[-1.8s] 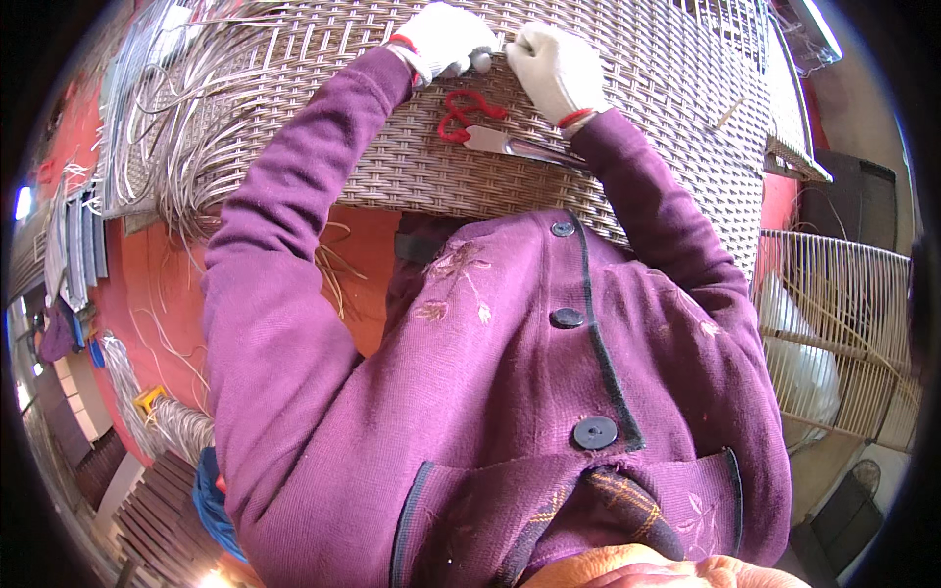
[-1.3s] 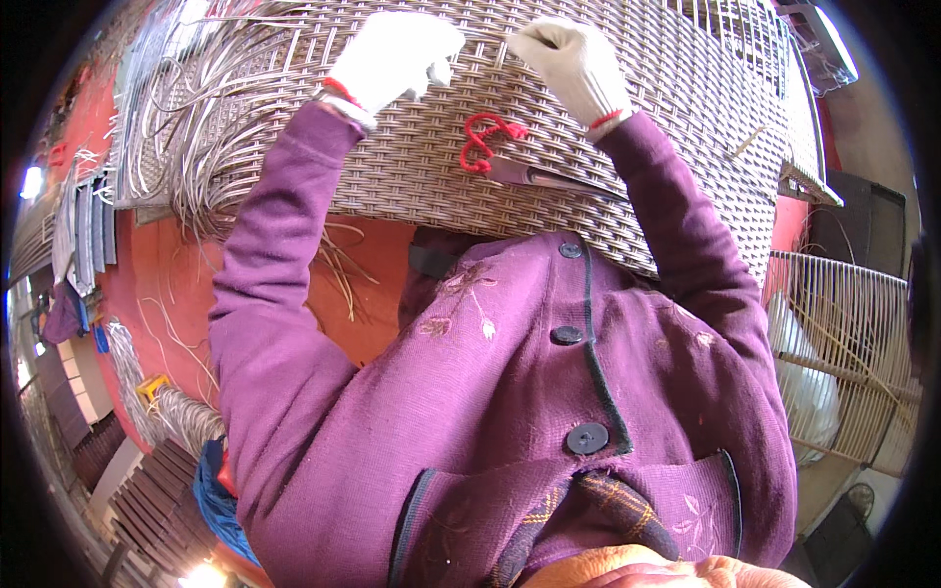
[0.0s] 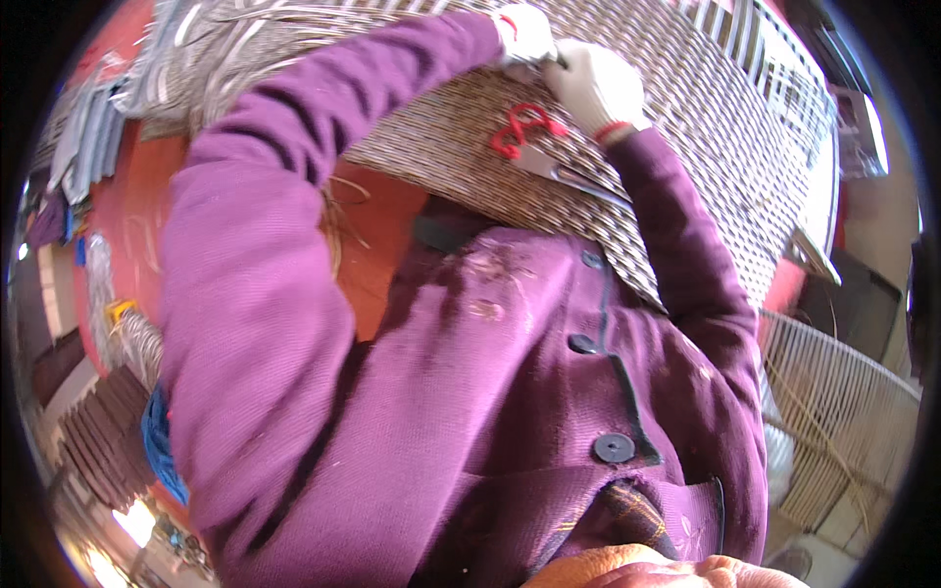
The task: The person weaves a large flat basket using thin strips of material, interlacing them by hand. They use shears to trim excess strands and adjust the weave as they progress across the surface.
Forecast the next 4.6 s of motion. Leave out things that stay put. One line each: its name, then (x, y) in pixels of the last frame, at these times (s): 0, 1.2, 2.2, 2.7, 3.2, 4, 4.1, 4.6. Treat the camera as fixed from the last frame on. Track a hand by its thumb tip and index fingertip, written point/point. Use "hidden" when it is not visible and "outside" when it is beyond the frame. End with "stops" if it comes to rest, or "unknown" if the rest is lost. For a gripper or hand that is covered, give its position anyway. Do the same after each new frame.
thin rattan weaving strip: (556, 57) outside (527, 42) outside (491, 23) outside outside outside
left hand: (552, 69)/(546, 61) outside (515, 37)/(514, 53) outside (475, 26)/(468, 40) outside/(421, 4) outside (384, 7)/outside
right hand: (543, 61)/(552, 64) outside (537, 40)/(552, 54) outside (501, 23)/(513, 31) outside outside (451, 7)/outside

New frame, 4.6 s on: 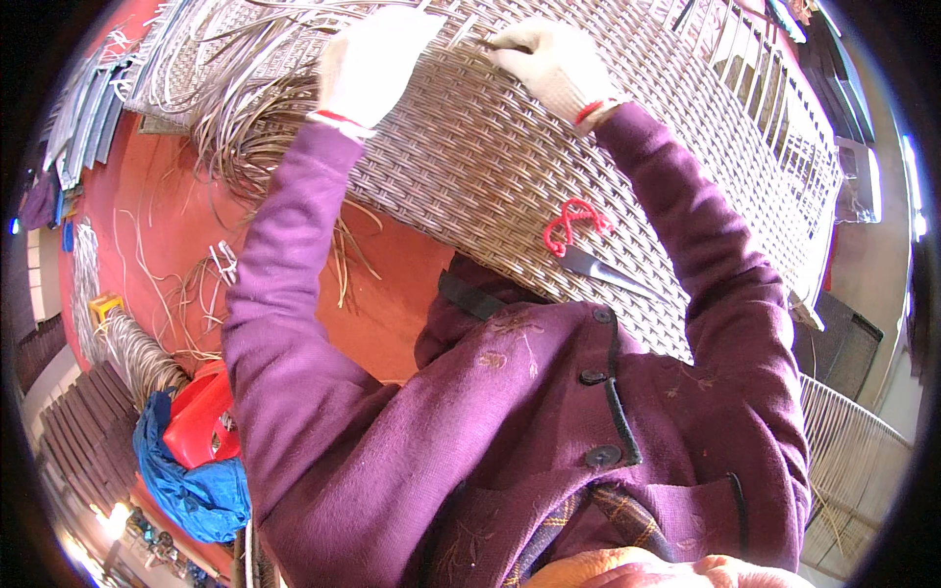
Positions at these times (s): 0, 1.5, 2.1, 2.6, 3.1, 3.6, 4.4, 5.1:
thin rattan weaving strip: (468, 40) (408, 9) (425, 10) (445, 6) (410, 52) (401, 42) (405, 42) hidden
left hand: (416, 43)/(430, 25) (330, 27)/(330, 24) (349, 28)/(347, 24) (369, 23)/(369, 18) (330, 77)/(326, 63) (325, 52)/(327, 46) (330, 38)/(340, 27) outside
right hand: (492, 58)/(496, 44) (496, 35)/(493, 36) (510, 40)/(510, 32) (540, 39)/(537, 24) (492, 78)/(483, 64) (478, 76)/(481, 62) (478, 94)/(485, 77) (680, 49)/(676, 50)

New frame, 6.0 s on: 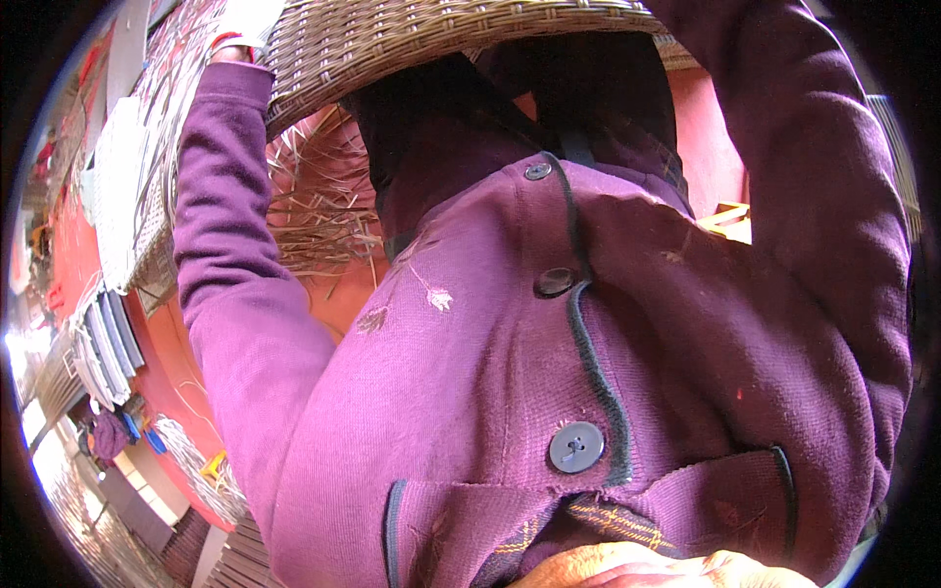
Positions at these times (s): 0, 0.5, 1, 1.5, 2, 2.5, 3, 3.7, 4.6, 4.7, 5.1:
left hand: outside (287, 12)/(290, 7) outside outside (309, 31)/(311, 33) (343, 13)/(339, 20) (351, 25)/(354, 23) (337, 26)/(340, 20) (331, 36)/(339, 23) (333, 36)/(339, 24) (339, 26)/(338, 24)

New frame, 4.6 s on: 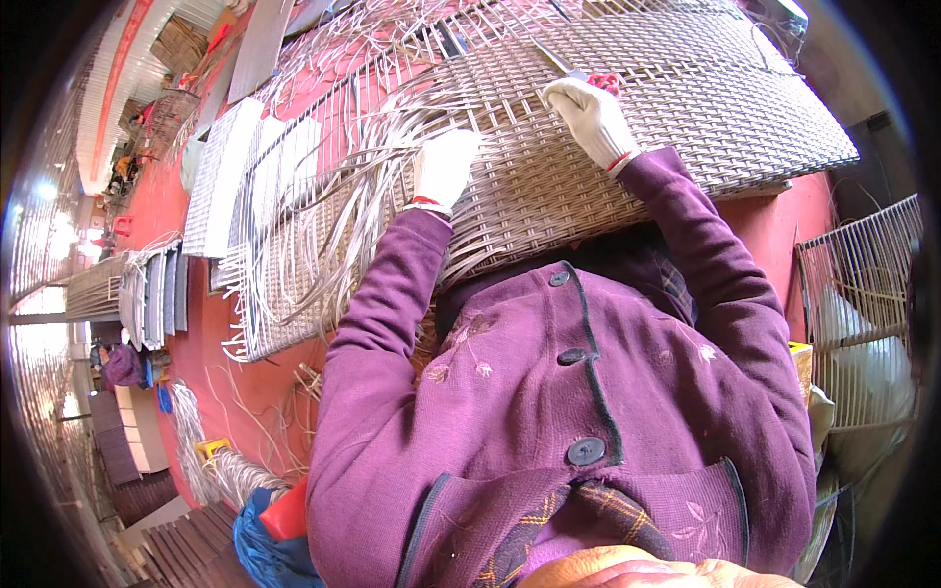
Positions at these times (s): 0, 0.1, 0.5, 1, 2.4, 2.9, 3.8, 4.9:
red-handled shears: (573, 73) (573, 73) (573, 73) (573, 73) (573, 73) (575, 71) hidden (599, 47)
thin rattan weaving strip: (507, 113) (510, 112) (514, 112) (511, 116) (463, 99) (497, 144) (553, 94) (498, 100)
left hand: (468, 149)/(477, 138) (469, 149)/(477, 139) (477, 145)/(476, 139) (483, 150)/(481, 138) (458, 107)/(458, 101) (544, 66)/(555, 59) (525, 117)/(530, 128) (477, 107)/(487, 111)
right hand: (553, 98)/(548, 96) (554, 97)/(549, 94) (556, 97)/(553, 93) (548, 108)/(543, 101) (485, 107)/(481, 107) (519, 153)/(516, 144) (581, 85)/(591, 91) (516, 88)/(531, 91)

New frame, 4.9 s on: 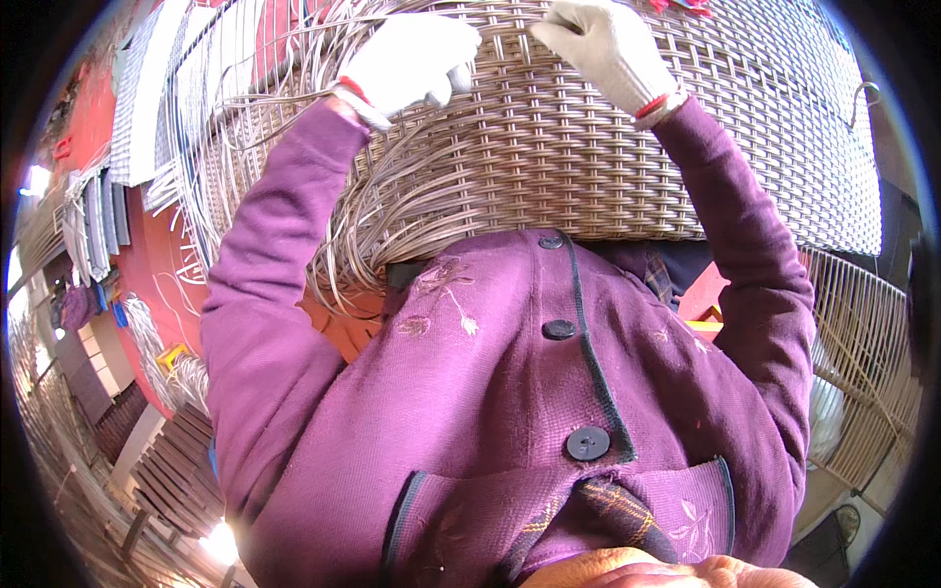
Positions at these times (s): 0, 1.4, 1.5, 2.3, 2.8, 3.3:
thin rattan weaving strip: (504, 35) (453, 46) (452, 45) (569, 34) (582, 34) (653, 42)
left hand: (470, 42)/(482, 43) (445, 53)/(457, 58) (450, 50)/(460, 57) (440, 13)/(429, 34) (214, 144)/(212, 148) (315, 55)/(304, 52)
right hand: (538, 28)/(558, 35) (458, 47)/(477, 51) (455, 48)/(471, 50) (670, 73)/(673, 58) (761, 99)/(760, 83) (853, 143)/(854, 127)

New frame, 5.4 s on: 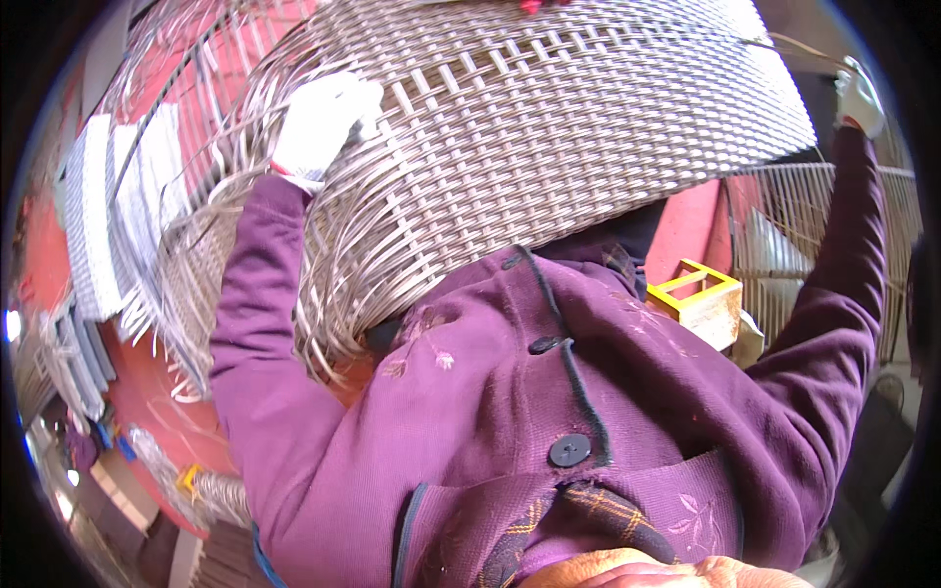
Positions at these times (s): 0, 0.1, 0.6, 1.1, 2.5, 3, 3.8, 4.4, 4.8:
thin rattan weaving strip: (588, 40) (586, 41) (443, 73) (484, 53) (707, 39) (713, 32) (701, 39) (700, 30) (691, 27)
left hand: (369, 98)/(378, 100) (375, 91)/(374, 101) (214, 226)/(210, 223) (126, 197)/(122, 209) (690, 38)/(677, 31) (700, 38)/(688, 34) (685, 41)/(670, 30) (688, 37)/(677, 32) (692, 44)/(676, 37)

